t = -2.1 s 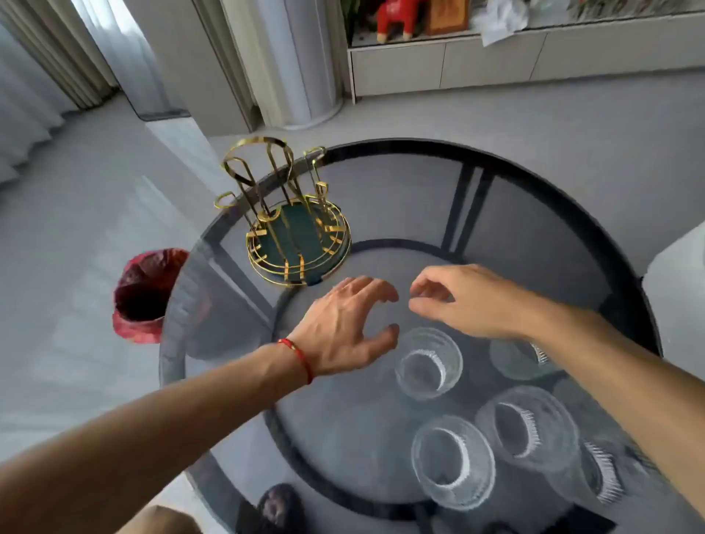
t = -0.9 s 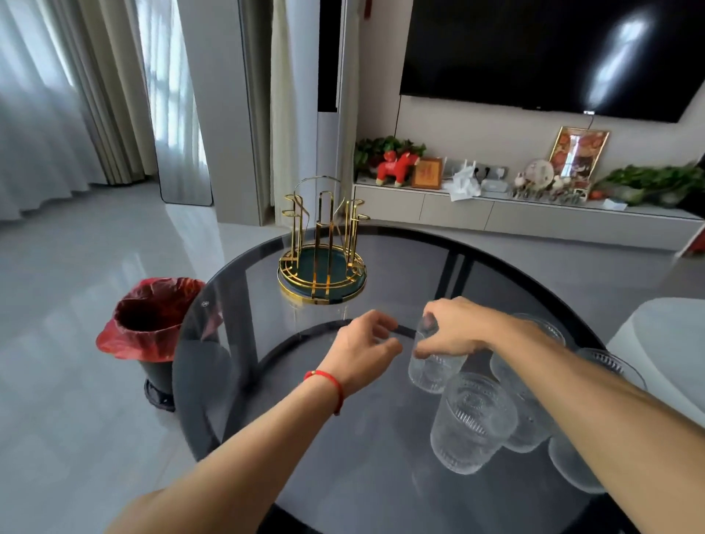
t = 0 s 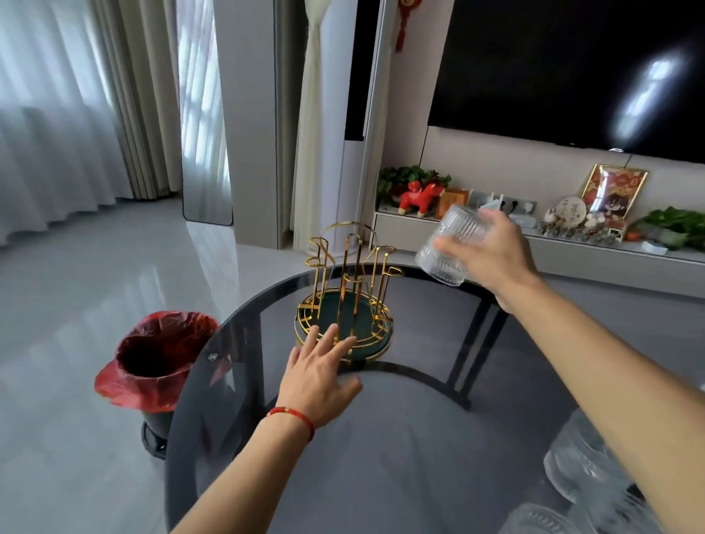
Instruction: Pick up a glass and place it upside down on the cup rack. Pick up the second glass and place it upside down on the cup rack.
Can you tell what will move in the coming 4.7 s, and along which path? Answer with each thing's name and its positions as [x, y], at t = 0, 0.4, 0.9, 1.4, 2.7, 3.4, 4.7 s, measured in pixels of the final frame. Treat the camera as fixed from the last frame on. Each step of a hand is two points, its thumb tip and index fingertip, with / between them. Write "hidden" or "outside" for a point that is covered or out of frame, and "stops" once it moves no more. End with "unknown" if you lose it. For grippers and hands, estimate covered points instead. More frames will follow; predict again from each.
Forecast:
clear ribbed glass: [453, 244] [396, 203] [355, 241] [350, 251] [349, 259] stops
clear ribbed glass: [538, 522] hidden hidden hidden [445, 425] [417, 229] [380, 275]
left hand: [360, 373]/[356, 331] [346, 384]/[347, 336] [339, 382]/[345, 322] [337, 385]/[344, 328] [421, 385]/[421, 386] [362, 383]/[356, 339] [410, 391]/[404, 344]
right hand: [431, 240]/[473, 211] [384, 201]/[416, 184] [353, 246]/[360, 218] [360, 268]/[359, 220] [425, 448]/[427, 388] [395, 231]/[432, 200] [461, 330]/[451, 319]

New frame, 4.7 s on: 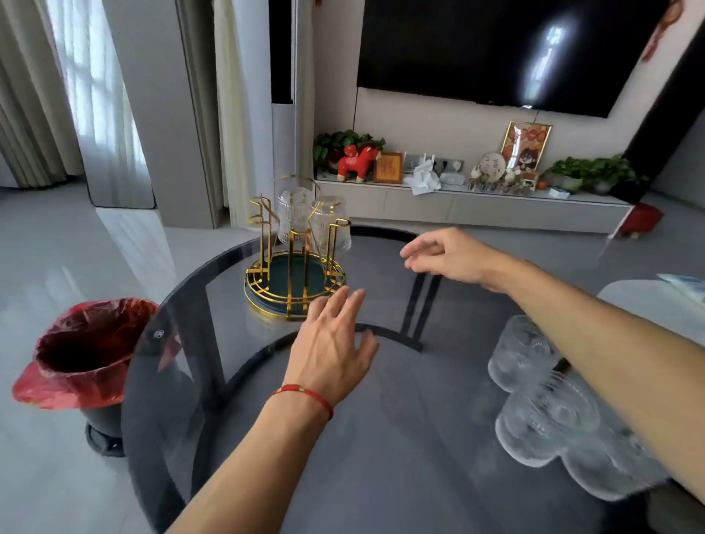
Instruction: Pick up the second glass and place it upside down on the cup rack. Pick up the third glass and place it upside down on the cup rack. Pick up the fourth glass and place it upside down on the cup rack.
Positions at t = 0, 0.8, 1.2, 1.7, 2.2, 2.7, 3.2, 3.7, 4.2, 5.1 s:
clear ribbed glass: [544, 420] [534, 425] [450, 368] [356, 314] [329, 157] [258, 143] [258, 208] [257, 229] stops
clear ribbed glass: [521, 353] [521, 353] [521, 353] [521, 353] [521, 353] [521, 353] [521, 353] [521, 353] [521, 353] [498, 362]
left hand: [372, 330]/[361, 288] [439, 413]/[445, 371] [445, 363]/[422, 354] [344, 296]/[341, 296] [325, 338]/[313, 293] [319, 342]/[311, 294] [319, 342]/[311, 293] [318, 343]/[311, 294] [338, 335]/[320, 299] [424, 377]/[429, 363]
right hand: [412, 269]/[402, 260] [561, 443]/[507, 397] [457, 400]/[445, 325] [338, 343]/[350, 278] [313, 139]/[347, 118] [240, 137]/[272, 104] [241, 206]/[268, 184] [246, 222]/[272, 192] [324, 241]/[317, 215] [476, 355]/[498, 318]

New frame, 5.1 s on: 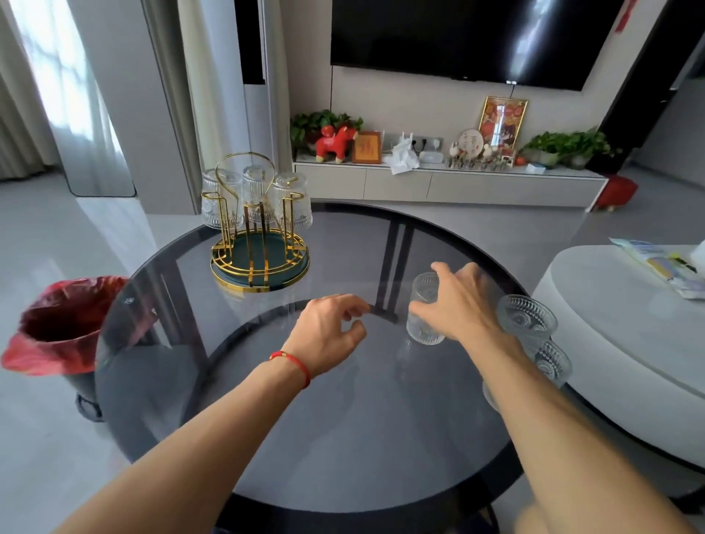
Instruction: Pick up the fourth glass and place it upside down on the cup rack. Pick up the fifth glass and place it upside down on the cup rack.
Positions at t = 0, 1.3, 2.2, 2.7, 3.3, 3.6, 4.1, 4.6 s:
clear ribbed glass: [428, 308] [306, 171] [288, 217] stops
clear ribbed glass: [540, 369] [540, 369] [540, 369] [540, 369] [506, 395] [398, 336] [278, 245] [217, 148]
left hand: [360, 322]/[367, 311] [285, 306]/[277, 264] [284, 309]/[279, 268] [361, 315]/[363, 281] [409, 374]/[419, 359] [388, 314]/[392, 323] [257, 246]/[266, 242] [270, 305]/[264, 263]
right hand: [409, 304]/[432, 272] [287, 172]/[322, 153] [277, 228]/[312, 186] [396, 313]/[394, 298] [475, 369]/[519, 335] [410, 329]/[419, 311] [264, 249]/[292, 218] [203, 146]/[243, 113]

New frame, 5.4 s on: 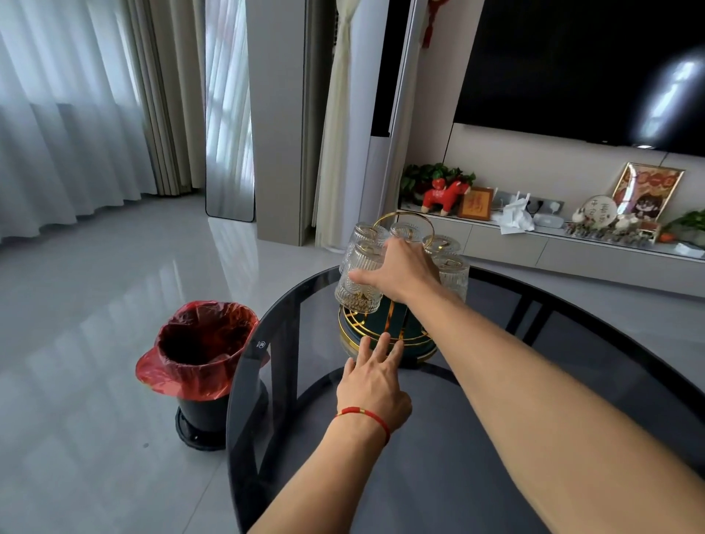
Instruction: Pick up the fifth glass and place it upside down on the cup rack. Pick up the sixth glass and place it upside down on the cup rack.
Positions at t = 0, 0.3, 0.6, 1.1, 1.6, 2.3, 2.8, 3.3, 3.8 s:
clear ribbed glass: outside outside outside outside [624, 463] [480, 374] [429, 246] [411, 269] [405, 294]
left hand: [398, 390]/[400, 335] [406, 379]/[409, 334] [492, 412]/[492, 351] [571, 502]/[583, 419] [587, 451]/[558, 447] [425, 373]/[426, 362] [400, 387]/[408, 350] stops
right hand: [349, 273]/[385, 254] [388, 278]/[398, 249] [532, 357]/[534, 338] outside [640, 443]/[647, 423] [463, 378]/[484, 323] [408, 247]/[451, 208] [388, 274]/[417, 225] [383, 292]/[413, 256]

